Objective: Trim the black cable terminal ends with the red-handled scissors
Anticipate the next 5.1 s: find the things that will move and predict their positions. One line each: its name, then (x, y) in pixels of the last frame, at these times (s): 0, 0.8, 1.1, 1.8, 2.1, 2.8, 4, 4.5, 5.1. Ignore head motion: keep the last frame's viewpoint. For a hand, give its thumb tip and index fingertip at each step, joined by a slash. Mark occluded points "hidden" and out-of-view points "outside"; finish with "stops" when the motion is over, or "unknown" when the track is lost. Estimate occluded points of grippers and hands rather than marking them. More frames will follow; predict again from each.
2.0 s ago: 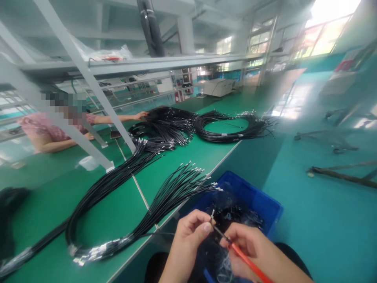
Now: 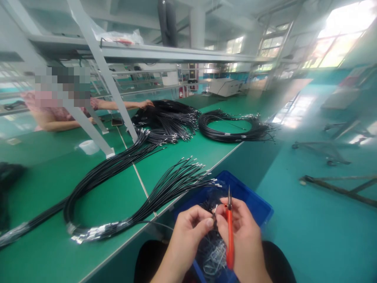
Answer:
red-handled scissors: (230, 226) (236, 241) (236, 251) (259, 224) (252, 225) (212, 258) (243, 223) (232, 224) (235, 225)
thin black cable: (171, 229) (163, 225) (165, 223) (195, 228) (192, 227) hidden hidden hidden hidden
thin black cable: hidden hidden hidden hidden hidden (197, 195) (176, 225) (177, 220) (173, 216)
left hand: (215, 220)/(213, 227) (206, 215)/(209, 222) (209, 216)/(209, 221) (175, 213)/(177, 212) (148, 198)/(147, 201) (191, 196)/(196, 191) (220, 223)/(223, 229) (220, 216)/(218, 217) (214, 214)/(212, 220)
right hand: (212, 216)/(222, 202) (226, 242)/(216, 236) (225, 262)/(222, 249) (244, 223)/(241, 214) (234, 219)/(230, 208) (207, 250)/(206, 238) (226, 208)/(233, 199) (216, 210)/(223, 202) (220, 211)/(223, 203)

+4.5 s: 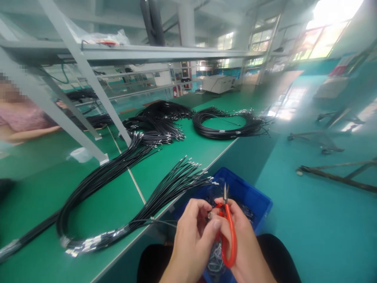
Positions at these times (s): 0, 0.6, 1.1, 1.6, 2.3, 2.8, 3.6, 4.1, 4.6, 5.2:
red-handled scissors: (228, 224) (231, 225) (227, 221) (228, 221) (225, 248) (223, 242) (230, 243) (228, 246) (238, 223) (246, 243)
thin black cable: (172, 225) (167, 222) (165, 219) (166, 224) (161, 219) (167, 218) (170, 215) (173, 212) (176, 216) (169, 217)
left hand: (216, 217)/(214, 219) (209, 216)/(208, 222) (203, 218)/(208, 215) (209, 218)/(207, 227) (200, 209)/(200, 211) (206, 213)/(206, 213) (207, 210)/(211, 212) (208, 209)/(212, 209) (217, 218)/(218, 224) (210, 213)/(208, 217)
right hand: (211, 211)/(219, 202) (215, 213)/(219, 203) (213, 208)/(214, 201) (212, 208)/(219, 197) (213, 235)/(214, 216) (204, 234)/(202, 227) (213, 235)/(211, 236) (213, 243)/(216, 237) (220, 206)/(226, 201) (234, 247)/(223, 236)

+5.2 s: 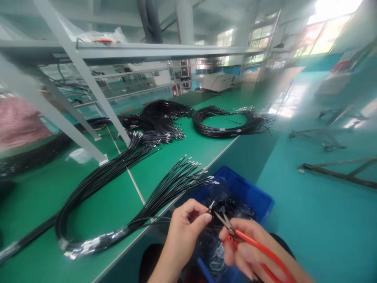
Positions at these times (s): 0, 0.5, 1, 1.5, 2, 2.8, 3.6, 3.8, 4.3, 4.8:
red-handled scissors: (247, 245) (242, 240) (240, 243) (249, 229) (212, 248) (246, 222) (242, 225) (237, 226) (236, 226) (233, 220)
thin black cable: (168, 219) (169, 217) (168, 217) (175, 228) hidden hidden hidden hidden hidden hidden
thin black cable: hidden hidden hidden hidden (170, 205) (176, 211) (177, 223) (175, 219) (171, 221) (166, 216)
left hand: (210, 214)/(208, 219) (212, 216)/(208, 219) (211, 216)/(208, 220) (218, 234)/(219, 235) (167, 215)/(171, 215) (220, 220)/(226, 221) (223, 222)/(221, 221) (221, 219)/(219, 220) (216, 217)/(214, 222) (201, 214)/(211, 214)
right hand: (235, 250)/(223, 238) (229, 241)/(217, 233) (223, 248)/(218, 242) (230, 226)/(226, 216) (201, 245)/(202, 239) (225, 209)/(231, 198) (224, 211)/(229, 202) (216, 214)/(224, 202) (220, 213)/(221, 204) (219, 209)/(220, 201)

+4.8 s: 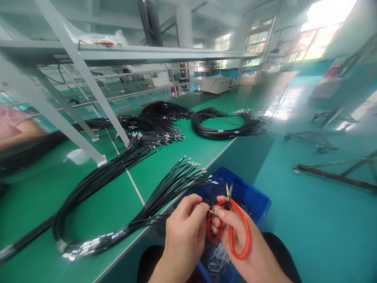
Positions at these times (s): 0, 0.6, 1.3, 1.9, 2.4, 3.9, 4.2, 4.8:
red-handled scissors: (232, 218) (233, 212) (232, 211) (229, 216) (227, 218) (227, 219) (225, 239) (224, 233)
left hand: (201, 212)/(211, 212) (210, 215)/(211, 222) (212, 216)/(210, 222) (209, 215)/(207, 222) (211, 214)/(208, 221) (206, 208)/(204, 213) (201, 204)/(200, 205) (209, 207)/(207, 207)
right hand: (219, 207)/(220, 200) (217, 198)/(221, 190) (214, 201)/(221, 190) (210, 205)/(218, 194) (211, 204)/(218, 194) (216, 208)/(218, 196) (205, 240)/(206, 232) (205, 223)/(205, 222)

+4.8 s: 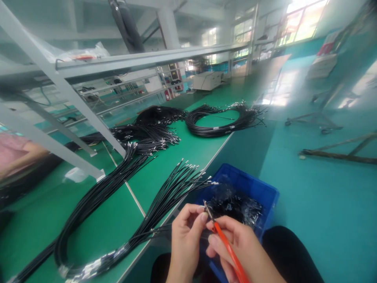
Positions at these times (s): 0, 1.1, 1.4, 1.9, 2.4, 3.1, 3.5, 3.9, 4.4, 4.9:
red-handled scissors: (225, 242) (230, 242) (231, 254) (251, 226) (250, 220) (251, 241) (246, 250) (245, 245) (242, 225) (231, 227)
thin black cable: (168, 226) (170, 224) (172, 221) (173, 227) (182, 219) (177, 216) (174, 216) (175, 215) (171, 226) (168, 231)
left hand: (208, 214)/(207, 214) (208, 214)/(211, 217) (209, 212)/(212, 212) (215, 220)/(217, 225) (217, 222)/(220, 232) (212, 219)/(213, 226) (210, 219)/(210, 224) (211, 219)/(212, 224) (214, 223)/(212, 229) (216, 229)/(212, 233)
right hand: (204, 233)/(205, 231) (212, 233)/(212, 237) (214, 253)/(218, 246) (228, 215)/(234, 203) (228, 207)/(234, 200) (227, 236)/(231, 218) (232, 263)/(225, 250) (227, 249)/(223, 243) (223, 219)/(226, 201) (213, 224)/(215, 205)

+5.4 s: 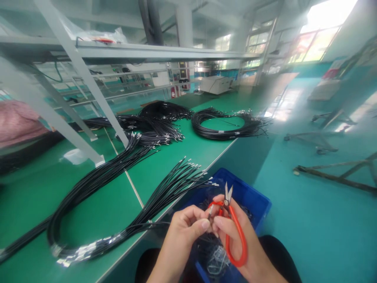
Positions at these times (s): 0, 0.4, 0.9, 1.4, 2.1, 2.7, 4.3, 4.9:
red-handled scissors: (232, 220) (237, 227) (233, 228) (225, 229) (233, 243) (235, 243) hidden (219, 232)
thin black cable: (167, 223) (166, 223) (169, 225) (170, 224) (160, 224) (162, 224) (173, 209) (173, 228)
left hand: (211, 221)/(210, 227) (210, 219)/(207, 227) (214, 223)/(213, 232) (212, 220)/(213, 228) (200, 212)/(200, 223) (202, 215)/(203, 223) (211, 224)/(218, 229) (227, 262)/(224, 266)
right hand: (215, 218)/(217, 201) (217, 214)/(222, 200) (216, 216)/(223, 202) (219, 219)/(222, 205) (226, 252)/(216, 254) (217, 250)/(215, 245) unknown

